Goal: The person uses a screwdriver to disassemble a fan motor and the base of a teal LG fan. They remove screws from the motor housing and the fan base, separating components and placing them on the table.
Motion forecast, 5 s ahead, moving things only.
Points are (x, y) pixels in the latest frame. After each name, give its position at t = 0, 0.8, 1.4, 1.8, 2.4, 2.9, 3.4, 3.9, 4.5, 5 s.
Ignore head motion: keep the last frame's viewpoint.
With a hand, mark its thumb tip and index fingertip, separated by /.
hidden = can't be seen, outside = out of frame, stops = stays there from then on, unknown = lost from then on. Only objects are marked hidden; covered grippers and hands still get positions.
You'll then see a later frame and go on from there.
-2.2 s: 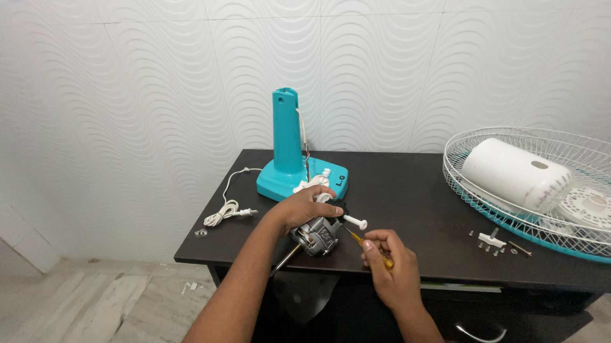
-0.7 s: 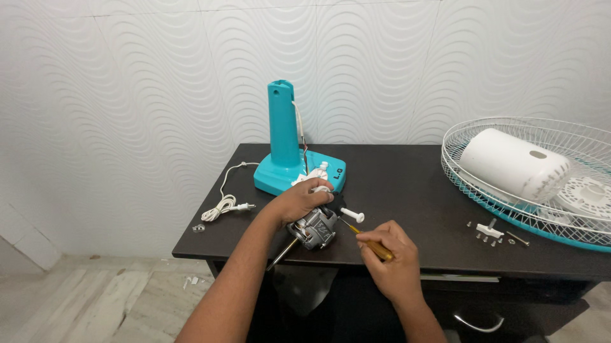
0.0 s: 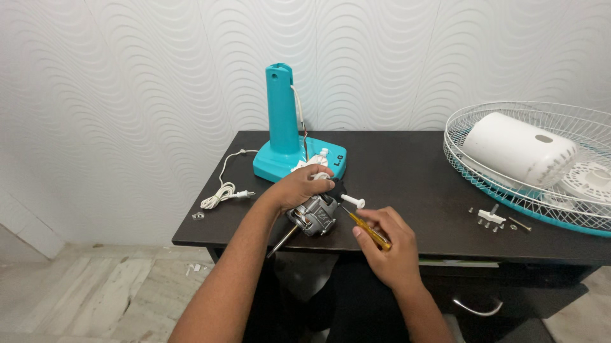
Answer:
yellow-handled screwdriver: (367, 229) (372, 225) (379, 217) (379, 195) (371, 181) (374, 195) (366, 182) (389, 209) (379, 229) (376, 227)
right hand: (359, 228)/(360, 223) (367, 222)/(370, 214) (371, 211)/(374, 213) (372, 197)/(378, 198) (366, 187)/(377, 164) (365, 193)/(389, 172) (359, 185)/(368, 159) (379, 204)/(392, 205) (373, 221)/(373, 219) (371, 222)/(372, 225)

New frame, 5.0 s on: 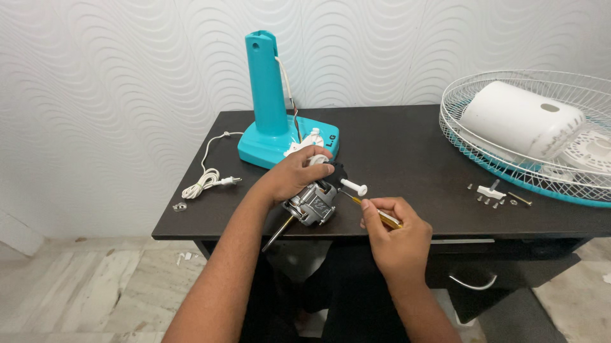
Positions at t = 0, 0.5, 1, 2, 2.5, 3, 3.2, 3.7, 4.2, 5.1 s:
yellow-handled screwdriver: (372, 210) (362, 212) (364, 211) (379, 190) (357, 178) (358, 181) (363, 182) (362, 187) (375, 215) (373, 215)
left hand: (331, 171)/(332, 160) (332, 171)/(333, 160) (332, 171)/(333, 161) (324, 151)/(331, 158) (329, 158)/(332, 159) (328, 157)/(333, 158) (327, 158)/(332, 160) (339, 172)/(333, 164) stops
right hand: (367, 205)/(368, 207) (361, 209)/(363, 211) (360, 209)/(366, 202) (356, 197)/(370, 183) (339, 199)/(346, 169) (341, 196)/(348, 172) (343, 188)/(351, 176) (373, 200)/(365, 180) (374, 215)/(376, 212) (374, 208)/(371, 217)

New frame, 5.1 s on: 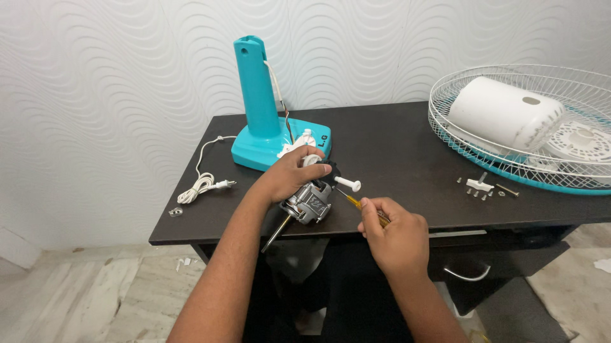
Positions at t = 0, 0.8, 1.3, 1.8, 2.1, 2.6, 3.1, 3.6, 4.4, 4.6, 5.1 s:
right hand: (365, 201)/(363, 210) (354, 198)/(359, 192) (352, 202)/(353, 195) (353, 204)/(353, 195) (355, 203)/(361, 201) (359, 201)/(361, 197) (360, 202)/(366, 201) (358, 204)/(362, 203) (360, 210)/(361, 198) (358, 210)/(365, 205) (357, 207)/(363, 203)

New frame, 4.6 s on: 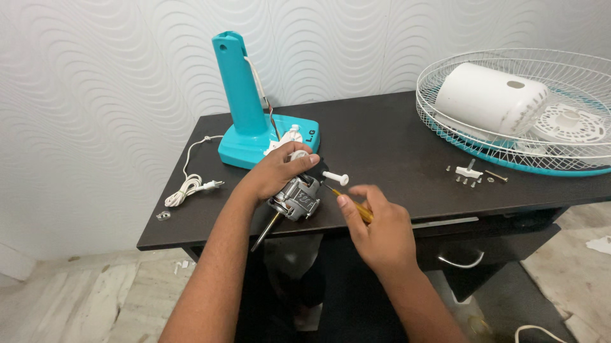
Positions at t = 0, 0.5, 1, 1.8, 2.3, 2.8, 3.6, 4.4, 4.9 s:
yellow-handled screwdriver: (350, 203) (351, 202) (349, 201) (348, 201) (348, 201) (349, 203) (349, 204) (337, 206) (314, 212)
metal fan motor with black gearbox and white knob: (297, 195) (297, 195) (297, 195) (296, 195) (296, 196) (297, 195) (297, 195) (288, 201) (280, 202)
left hand: (317, 157)/(311, 156) (315, 157)/(311, 156) (316, 157)/(312, 156) (316, 157)/(311, 157) (316, 158)/(312, 156) (315, 158)/(311, 155) (314, 158)/(310, 155) (297, 169)/(296, 151) (274, 175)/(272, 148)
right hand: (346, 204)/(354, 199) (344, 201)/(351, 196) (338, 200)/(348, 187) (344, 204)/(345, 195) (344, 203)/(344, 191) (343, 206)/(345, 192) (341, 201)/(345, 195) (330, 205)/(336, 198) (303, 210)/(303, 199)

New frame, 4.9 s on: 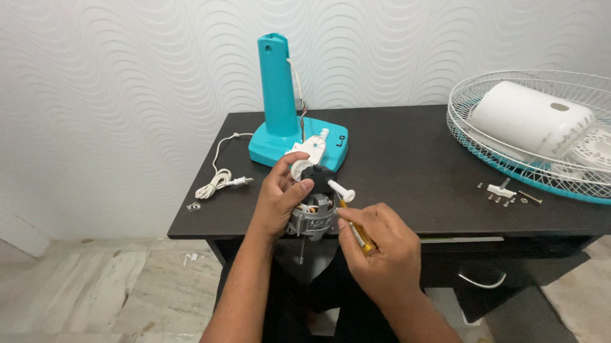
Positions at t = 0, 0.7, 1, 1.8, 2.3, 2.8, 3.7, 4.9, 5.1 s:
yellow-handled screwdriver: (353, 225) (374, 213) (375, 212) (375, 214) (378, 215) (390, 188) (366, 191) (367, 193) (371, 193)
metal fan motor with black gearbox and white knob: (311, 211) (320, 209) (322, 211) (322, 212) (323, 212) (325, 213) (326, 213) (332, 211) (332, 211)
left hand: (310, 183)/(308, 156) (326, 180)/(319, 158) (328, 181)/(320, 157) (328, 182)/(322, 157) (329, 182)/(324, 161) (327, 178)/(325, 162) (336, 186)/(332, 147) (338, 179)/(334, 163) (340, 174)/(325, 156)
right hand: (342, 222)/(342, 210) (364, 211)/(365, 203) (367, 204)/(371, 211) (367, 216)/(361, 209) (371, 215)/(374, 213) (374, 191)/(377, 187) (354, 193)/(358, 185) (359, 196)/(361, 184) (360, 195)/(361, 183)

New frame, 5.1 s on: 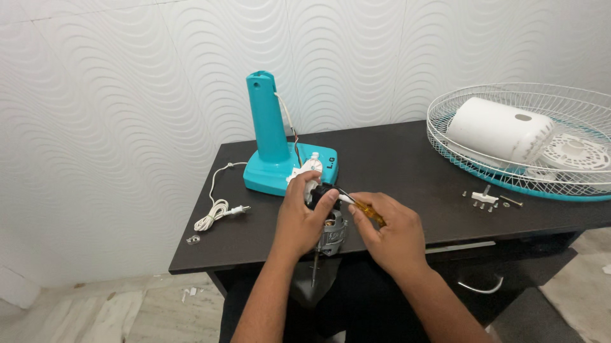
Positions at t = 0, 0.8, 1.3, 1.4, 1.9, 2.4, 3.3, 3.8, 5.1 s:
yellow-handled screwdriver: (363, 207) (370, 201) (359, 183) (362, 183) (356, 178) (342, 190) (376, 198) (372, 211) (398, 187)
metal fan motor with black gearbox and white knob: (328, 227) (330, 227) (333, 226) (333, 226) (335, 226) (337, 227) (349, 230) (347, 235) (345, 234)
left hand: (333, 191)/(318, 175) (314, 181)/(319, 174) (314, 184)/(318, 175) (314, 183)/(319, 176) (315, 181)/(321, 174) (315, 182)/(317, 173) (335, 209)/(328, 187) (331, 210)/(327, 191) (320, 204)/(326, 182)
right hand: (352, 209)/(353, 198) (347, 210)/(352, 198) (331, 197)/(353, 191) (330, 197)/(354, 184) (335, 191)/(352, 182) (335, 210)/(342, 189) (355, 227)/(363, 192) (357, 230)/(362, 201) (392, 192)/(383, 190)

